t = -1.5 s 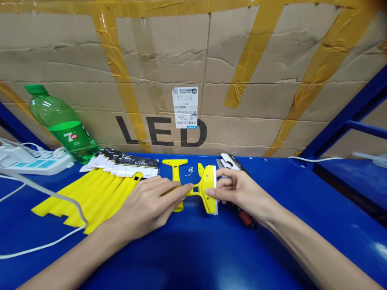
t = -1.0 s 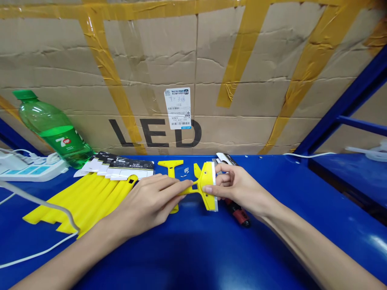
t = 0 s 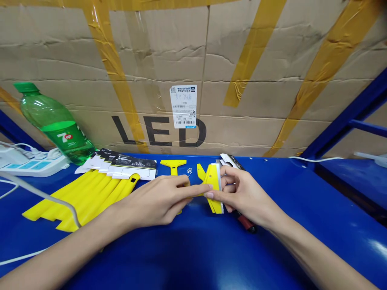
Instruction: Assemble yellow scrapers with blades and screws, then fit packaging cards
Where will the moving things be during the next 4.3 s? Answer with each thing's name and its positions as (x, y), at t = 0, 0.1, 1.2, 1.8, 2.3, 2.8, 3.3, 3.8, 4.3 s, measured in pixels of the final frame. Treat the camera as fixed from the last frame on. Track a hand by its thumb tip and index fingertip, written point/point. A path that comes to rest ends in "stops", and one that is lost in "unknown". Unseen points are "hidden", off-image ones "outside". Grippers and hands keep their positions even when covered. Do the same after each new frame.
yellow scraper with blade: (184, 191) (184, 191) (182, 190) (183, 188) (181, 189) (146, 181) (143, 184) (144, 185) (150, 191)
yellow blade clamp plate: (213, 187) (213, 187) (210, 186) (211, 185) (207, 187) (170, 174) (167, 177) (168, 178) (176, 186)
left hand: (188, 197)/(208, 191) (189, 198)/(209, 191) (182, 196)/(206, 190) (181, 195)/(206, 191) (178, 196)/(202, 189) (152, 186)/(169, 178) (150, 187)/(168, 181) (151, 189)/(168, 182) (157, 196)/(175, 188)
right hand: (201, 196)/(209, 184) (200, 196)/(209, 184) (204, 200)/(214, 184) (206, 201)/(214, 180) (204, 200)/(209, 181) (203, 176)/(200, 175) (194, 168)/(189, 170) (192, 168)/(185, 169) (188, 168)/(191, 168)

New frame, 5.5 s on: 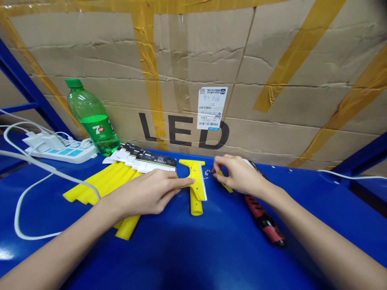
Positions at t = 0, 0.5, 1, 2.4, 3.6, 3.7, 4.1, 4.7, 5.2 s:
yellow scraper with blade: (172, 183) (170, 181) (172, 184) (184, 187) (181, 180) (175, 178) (169, 186) (170, 187) (171, 189)
yellow blade clamp plate: (197, 180) (194, 179) (198, 182) (211, 185) (206, 168) (201, 162) hidden hidden hidden
left hand: (179, 189)/(195, 185) (177, 187)/(192, 182) (179, 191)/(195, 185) (183, 193)/(204, 187) (187, 185)/(206, 173) (189, 178)/(200, 162) (182, 170)/(186, 153) (184, 172)/(187, 156) (186, 174)/(188, 158)
right hand: (219, 173)/(219, 174) (210, 171)/(210, 172) (211, 172)/(211, 170) (208, 190)/(208, 178) (222, 158)/(218, 164) (220, 166)/(218, 167) (216, 171)/(210, 169) (208, 172)/(209, 170) (214, 174)/(211, 171)

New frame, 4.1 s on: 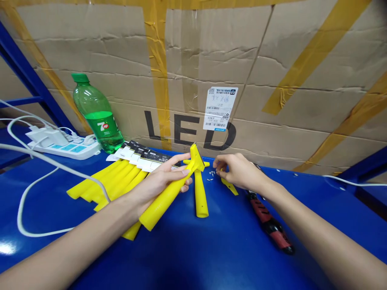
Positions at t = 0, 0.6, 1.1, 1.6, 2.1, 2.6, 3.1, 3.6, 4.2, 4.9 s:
yellow scraper with blade: (175, 187) (176, 187) (177, 190) (175, 187) (181, 196) (179, 195) stops
left hand: (190, 171)/(193, 153) (192, 173)/(193, 156) (194, 175)/(195, 158) (192, 173)/(192, 156) (198, 181)/(201, 165) (197, 180)/(199, 161) (198, 179)/(202, 161) (199, 180)/(203, 160) (198, 180)/(206, 164) (196, 178)/(203, 161)
right hand: (222, 172)/(215, 170) (213, 174)/(214, 171) (219, 176)/(217, 172) (220, 183)/(213, 181) (219, 180)/(215, 171) (213, 176)/(212, 173) (214, 178)/(213, 165) (217, 178)/(214, 168) (217, 181)/(214, 169) (220, 176)/(221, 168)

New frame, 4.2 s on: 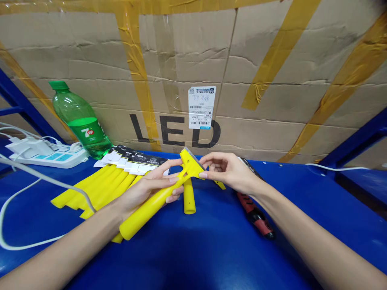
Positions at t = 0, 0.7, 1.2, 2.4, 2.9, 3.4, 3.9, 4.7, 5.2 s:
yellow scraper with blade: (164, 193) (162, 192) (162, 190) (168, 183) (171, 178) (162, 192) stops
small silver screw: hidden (200, 171) (203, 166) hidden (206, 185) (208, 167) (200, 171) hidden hidden
left hand: (179, 178)/(188, 162) (177, 176)/(186, 159) (178, 174)/(184, 158) (164, 189)/(195, 178) (168, 190)/(196, 173) (178, 176)/(185, 158) (177, 178)/(186, 160) stops
right hand: (199, 177)/(198, 167) (202, 172)/(203, 165) (206, 167)/(206, 168) (197, 192)/(201, 189) (207, 192)/(203, 186) (207, 163)/(207, 164) (201, 172)/(202, 172) (200, 177)/(197, 167) (200, 179)/(200, 169)

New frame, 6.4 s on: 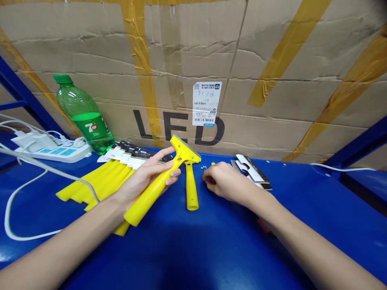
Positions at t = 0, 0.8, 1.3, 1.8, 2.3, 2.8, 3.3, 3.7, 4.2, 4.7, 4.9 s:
yellow scraper with blade: (162, 180) (175, 201) (176, 202) (176, 204) (176, 198) (187, 195) (178, 196) (180, 200) (185, 208) (184, 214) (179, 209)
red and black screwdriver: (262, 224) (262, 224) (262, 224) (262, 224) (262, 224) (279, 180) (272, 188) (270, 188) (263, 185) stops
small silver screw: hidden (214, 181) (214, 184) (214, 185) (212, 174) (220, 171) (211, 171) (210, 172) (209, 176) (212, 177) (209, 174)
small silver screw: hidden (202, 168) (202, 166) (201, 163) (201, 161) (208, 160) (199, 160) (202, 162) (204, 167) (205, 166) (201, 164)
left hand: (175, 165)/(177, 147) (192, 185)/(199, 169) (195, 186)/(199, 173) (195, 189)/(200, 174) (197, 180)/(197, 164) (207, 177)/(202, 160) (197, 176)/(195, 159) (201, 179)/(197, 162) (207, 185)/(199, 167) (214, 184)/(198, 171) (208, 179)/(194, 167)
right hand: (210, 182)/(205, 186) (203, 171)/(202, 171) (203, 175)/(207, 162) (203, 176)/(206, 169) (234, 183)/(249, 179) (274, 182)/(263, 172) (267, 195)/(262, 184) (266, 189)/(258, 179) (285, 169)/(272, 181) (282, 172)/(272, 184) (266, 191)/(268, 181)

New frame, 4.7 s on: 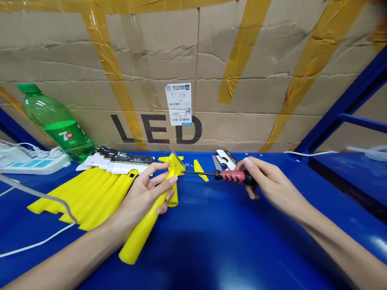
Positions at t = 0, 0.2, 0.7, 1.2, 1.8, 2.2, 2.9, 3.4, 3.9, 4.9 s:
right hand: (242, 161)/(239, 173) (231, 180)/(235, 171) (231, 180)/(237, 171) (230, 177)/(232, 174) (235, 165)/(237, 180) (234, 168)/(233, 177) (230, 178)/(235, 173) (231, 170)/(237, 179) (235, 165)/(241, 184) (228, 174)/(228, 180)

